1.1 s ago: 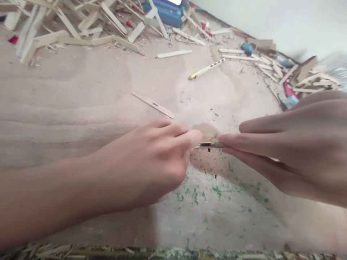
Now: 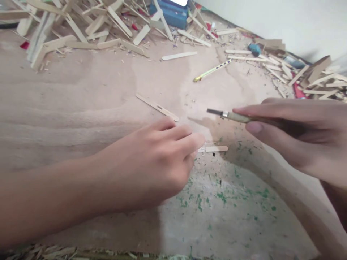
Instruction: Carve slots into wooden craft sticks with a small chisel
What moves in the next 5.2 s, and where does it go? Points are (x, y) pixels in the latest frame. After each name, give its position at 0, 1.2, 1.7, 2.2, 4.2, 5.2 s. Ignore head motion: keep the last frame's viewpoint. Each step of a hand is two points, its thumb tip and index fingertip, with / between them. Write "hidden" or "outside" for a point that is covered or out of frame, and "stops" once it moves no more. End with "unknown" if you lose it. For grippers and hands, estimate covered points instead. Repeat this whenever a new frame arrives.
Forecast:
small wooden-handled chisel: (249, 120) (275, 114) (273, 114) (273, 116) hidden (240, 93)
pencil-marked craft stick: (204, 149) (205, 148) (205, 148) (205, 151) (191, 139) (188, 140)
left hand: (188, 154)/(177, 165) (198, 151)/(179, 165) (195, 154)/(176, 174) (184, 148)/(190, 154) (197, 149)/(192, 130) (197, 153)/(196, 120)
right hand: (244, 124)/(234, 116) (240, 117)/(245, 128) (240, 114)/(247, 124) (239, 119)/(246, 130) unknown

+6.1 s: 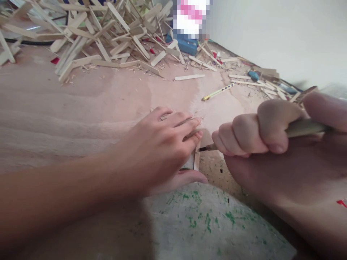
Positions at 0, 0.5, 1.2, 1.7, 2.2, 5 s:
small wooden-handled chisel: (255, 137) (248, 145) (246, 146) (245, 145) (244, 144) (237, 151)

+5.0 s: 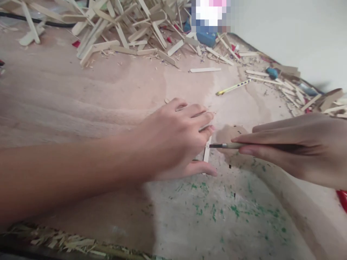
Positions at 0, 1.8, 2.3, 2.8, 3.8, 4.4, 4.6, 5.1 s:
small wooden-handled chisel: (250, 147) (247, 151) (250, 154) (251, 152) (250, 155) (245, 160) (246, 160) (248, 152)
right hand: (242, 143)/(229, 148) (249, 148)/(255, 167) (243, 153)/(226, 150) (248, 151)/(229, 153) (251, 154)/(231, 149) (248, 164)/(233, 159) (248, 164)/(232, 157) (253, 155)/(239, 161)

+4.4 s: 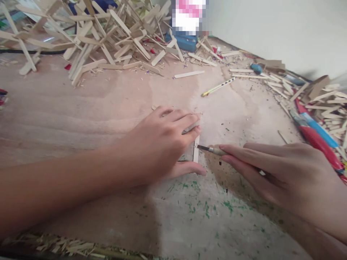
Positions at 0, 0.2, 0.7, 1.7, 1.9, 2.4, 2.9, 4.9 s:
small wooden-handled chisel: (230, 155) (231, 155) (230, 147) (246, 171) (245, 160) (244, 164) (242, 160) hidden
pencil-marked craft stick: (196, 148) (196, 148) (196, 146) (202, 147) (208, 152) (206, 156) stops
left hand: (203, 169)/(197, 131) (202, 168)/(198, 131) (203, 169)/(197, 132) (189, 137)/(192, 144) (203, 156)/(195, 160) (212, 172)/(208, 138) (210, 169)/(206, 138) (211, 172)/(206, 141)
right hand: (231, 159)/(219, 156) (231, 158)/(218, 153) (232, 150)/(225, 157) (245, 170)/(225, 172) (244, 165)/(227, 164) (244, 167)/(227, 165) (242, 158)/(237, 172) unknown

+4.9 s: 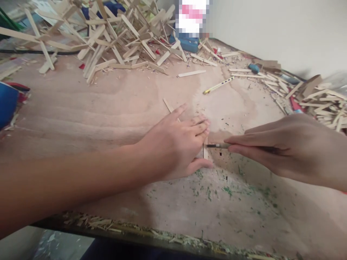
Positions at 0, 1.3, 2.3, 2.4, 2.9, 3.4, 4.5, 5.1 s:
small wooden-handled chisel: hidden (237, 140) (231, 141) (230, 141) stops
pencil-marked craft stick: (205, 147) (206, 146) (205, 140) stops
left hand: (212, 161)/(207, 134) (212, 160)/(208, 134) (198, 143)/(189, 155) (198, 143)/(189, 154) (198, 143)/(185, 155) (198, 142)/(188, 153) (199, 143)/(190, 152) (198, 143)/(187, 156)

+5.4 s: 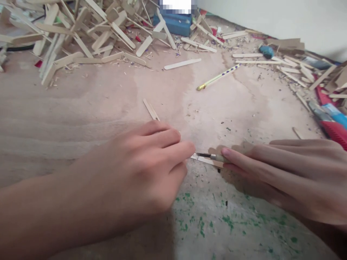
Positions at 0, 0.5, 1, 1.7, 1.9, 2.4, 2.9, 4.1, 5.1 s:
left hand: (184, 161)/(172, 173) (186, 162)/(173, 173) (181, 161)/(171, 173) (186, 161)/(174, 171) (188, 163)/(177, 171) (185, 161)/(176, 171) (185, 163)/(174, 174) (186, 165)/(178, 171) (185, 162)/(181, 167)
right hand: (237, 168)/(225, 160) (236, 162)/(221, 152) (235, 160)/(220, 153) (240, 162)/(220, 153) (232, 161)/(216, 153) (229, 164)/(220, 155) (229, 163)/(217, 157) (227, 161)/(217, 154) (229, 164)/(220, 152)

